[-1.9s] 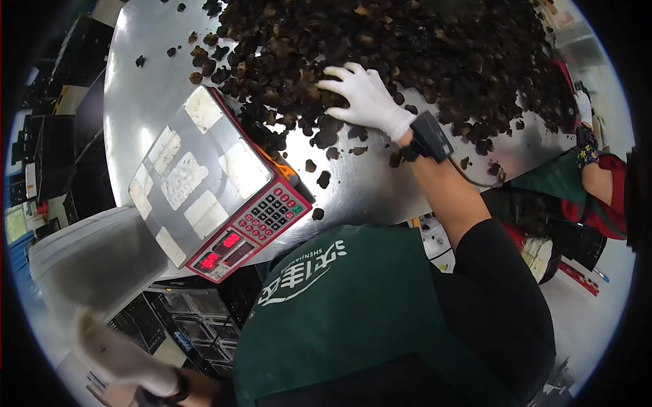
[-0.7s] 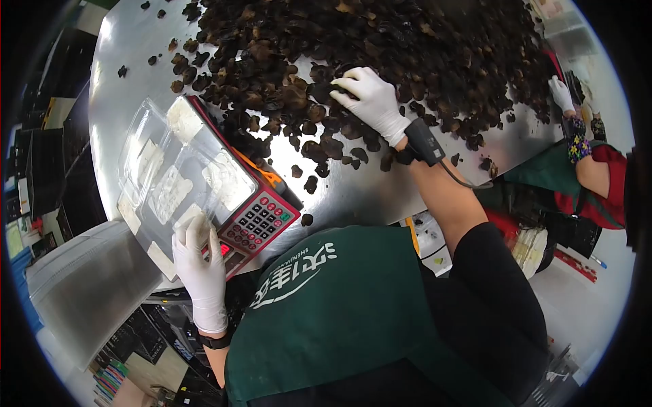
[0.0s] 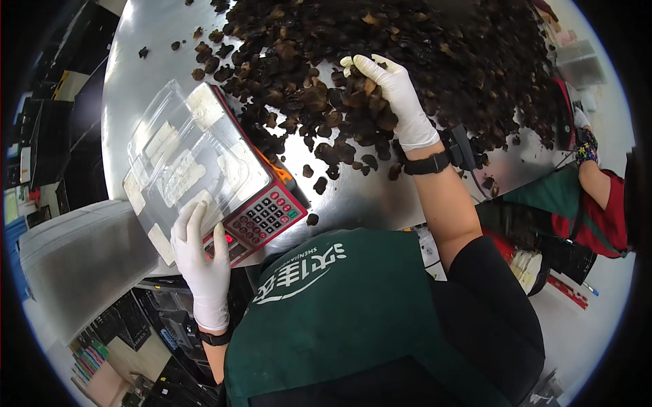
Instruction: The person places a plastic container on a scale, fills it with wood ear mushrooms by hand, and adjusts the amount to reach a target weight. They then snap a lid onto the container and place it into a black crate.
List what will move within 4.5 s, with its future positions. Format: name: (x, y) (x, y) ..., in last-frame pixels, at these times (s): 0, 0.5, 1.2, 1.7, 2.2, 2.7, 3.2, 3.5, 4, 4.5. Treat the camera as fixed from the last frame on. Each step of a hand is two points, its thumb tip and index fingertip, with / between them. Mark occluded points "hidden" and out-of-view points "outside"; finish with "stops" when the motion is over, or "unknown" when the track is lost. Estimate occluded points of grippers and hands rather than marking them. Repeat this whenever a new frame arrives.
handful of dark wood ear mushrooms: (365, 94) (341, 104) (187, 172) (177, 193) (187, 173) (188, 169) (199, 169) stops
handful of dark wood ear mushrooms: hidden hidden hidden hidden hidden hidden (379, 109) (376, 115) (340, 104) (334, 105)
left hand: (214, 227)/(202, 204) (227, 214)/(220, 192) (181, 204)/(168, 193) (171, 212)/(164, 201) (181, 209)/(180, 194) (176, 194)/(175, 191) (218, 256)/(214, 262) (205, 267)/(201, 277) (192, 274)/(194, 282) (185, 271)/(186, 277)
right hand: (359, 57)/(346, 58) (328, 67)/(317, 72) (150, 176)/(157, 177) (175, 212)/(144, 198) (193, 187)/(185, 181) (188, 195)/(179, 178) (338, 124)/(338, 89) (373, 112)/(371, 106) (333, 99)/(329, 87) (331, 100)/(324, 88)

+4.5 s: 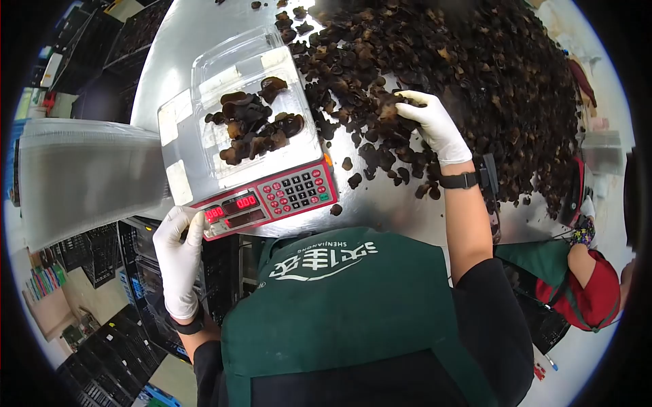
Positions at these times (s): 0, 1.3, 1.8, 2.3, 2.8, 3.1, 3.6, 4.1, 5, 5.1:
handful of dark wood ear mushrooms: (395, 114) (255, 123) stops
single wood ear mushroom piece: hidden (408, 140) (475, 217) hidden hidden hidden hidden hidden hidden hidden
small bunch of wood ear mushrooms: hidden hidden hidden hidden hidden hidden hidden hidden (404, 121) (401, 143)
left hand: (204, 215)/(202, 223) (249, 142)/(234, 107) (244, 125)/(239, 106) (230, 141)/(209, 108) (221, 156)/(200, 125) (222, 156)/(204, 125) (220, 158)/(203, 126) (214, 166)/(196, 137) (201, 168)/(185, 139) (201, 167)/(186, 137)
right hand: (396, 108)/(390, 96) (411, 145)/(410, 133) (481, 219)/(481, 209) (432, 184)/(442, 166) (406, 163)/(399, 135) (410, 160)/(400, 136) (413, 156)/(402, 138) (389, 157)/(391, 147) (411, 129)/(417, 125) (407, 150)/(413, 146)

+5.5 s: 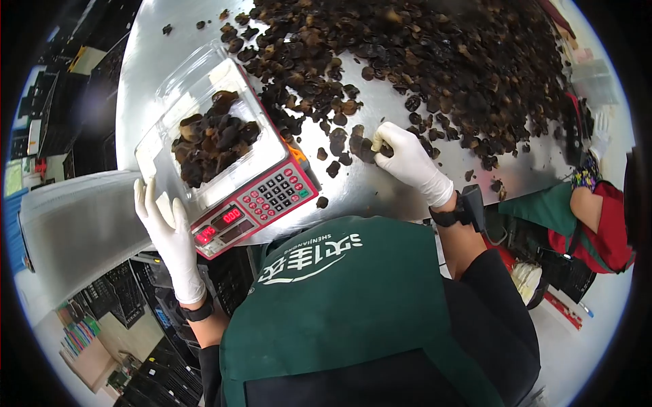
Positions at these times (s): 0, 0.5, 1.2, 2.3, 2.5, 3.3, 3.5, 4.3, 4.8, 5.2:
small bunch of wood ear mushrooms: (381, 149) (348, 143) (331, 128) (232, 119) stops
right hand: (378, 153)/(378, 145) (357, 154)/(343, 131) (326, 152)/(307, 131) (303, 99)/(292, 90) (319, 114)/(311, 114) (338, 146)/(332, 136) (331, 132)/(328, 126) (205, 107)/(193, 91) (345, 108)/(334, 102) (314, 122)/(305, 115)

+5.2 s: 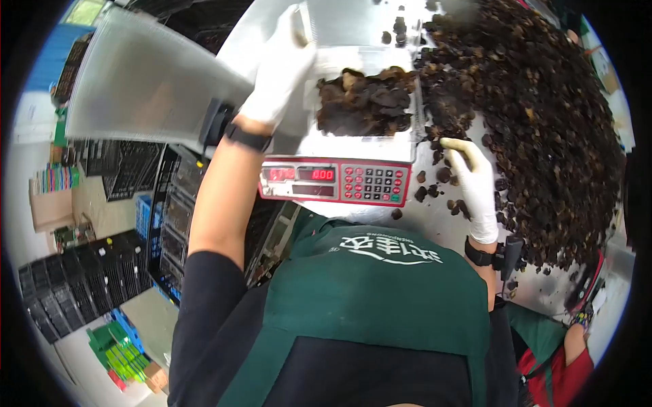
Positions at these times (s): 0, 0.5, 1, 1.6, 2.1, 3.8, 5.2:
clear plastic clamshell container: (365, 94) (361, 101) (374, 123) (185, 290) hidden hidden hidden
clear plastic clamshell container: hidden hidden hidden hidden hidden outside (377, 104)
handful of dark wood ear mushrooms: (365, 104) (360, 100) (370, 122) (186, 290) hidden hidden hidden
handful of dark wood ear mushrooms: (365, 106) (360, 102) (371, 125) (186, 290) hidden hidden hidden
left hand: (311, 42)/(299, 11) (307, 134)/(311, 95) (313, 172)/(297, 129) (188, 308)/(183, 313) (79, 163)/(55, 151) (259, 110)/(267, 91) (349, 153)/(363, 129)
right hand: (451, 154)/(446, 142) (418, 118)/(416, 94) (414, 146)/(414, 113) (373, 166)/(363, 140) (403, 187)/(387, 171) (497, 298)/(504, 300) (522, 284)/(526, 282)

